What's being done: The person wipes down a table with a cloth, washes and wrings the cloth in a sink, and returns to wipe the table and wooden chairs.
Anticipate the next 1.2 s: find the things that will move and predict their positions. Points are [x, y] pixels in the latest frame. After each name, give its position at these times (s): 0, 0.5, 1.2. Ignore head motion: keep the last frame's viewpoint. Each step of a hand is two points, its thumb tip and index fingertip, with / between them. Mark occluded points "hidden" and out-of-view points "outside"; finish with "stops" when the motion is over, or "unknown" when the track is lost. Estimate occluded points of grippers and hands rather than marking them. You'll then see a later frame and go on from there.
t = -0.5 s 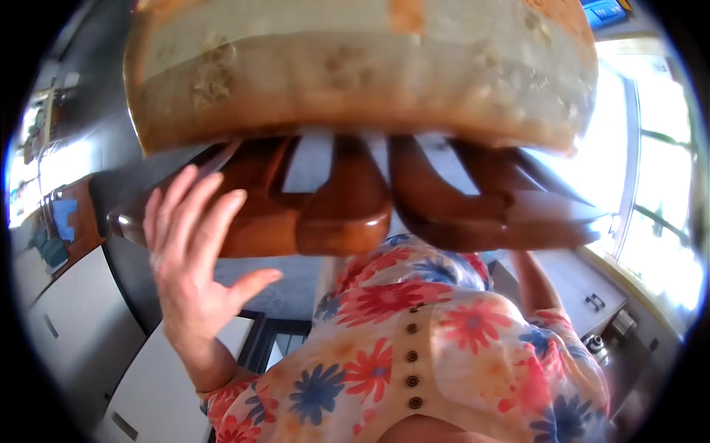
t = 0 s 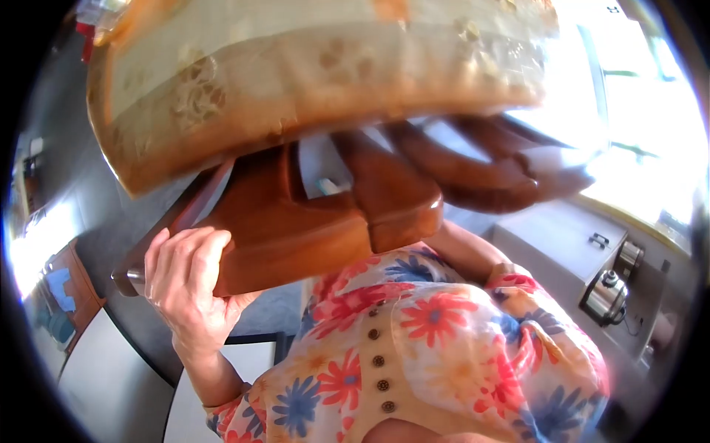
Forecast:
pale blue-grey cleaning cloth: [330, 186] [464, 150] [601, 124]
left hand: [279, 278]/[221, 236] [293, 273]/[234, 230] [568, 103]/[574, 77]
right hand: [361, 175]/[362, 175] [370, 179]/[370, 180] [613, 126]/[607, 113]

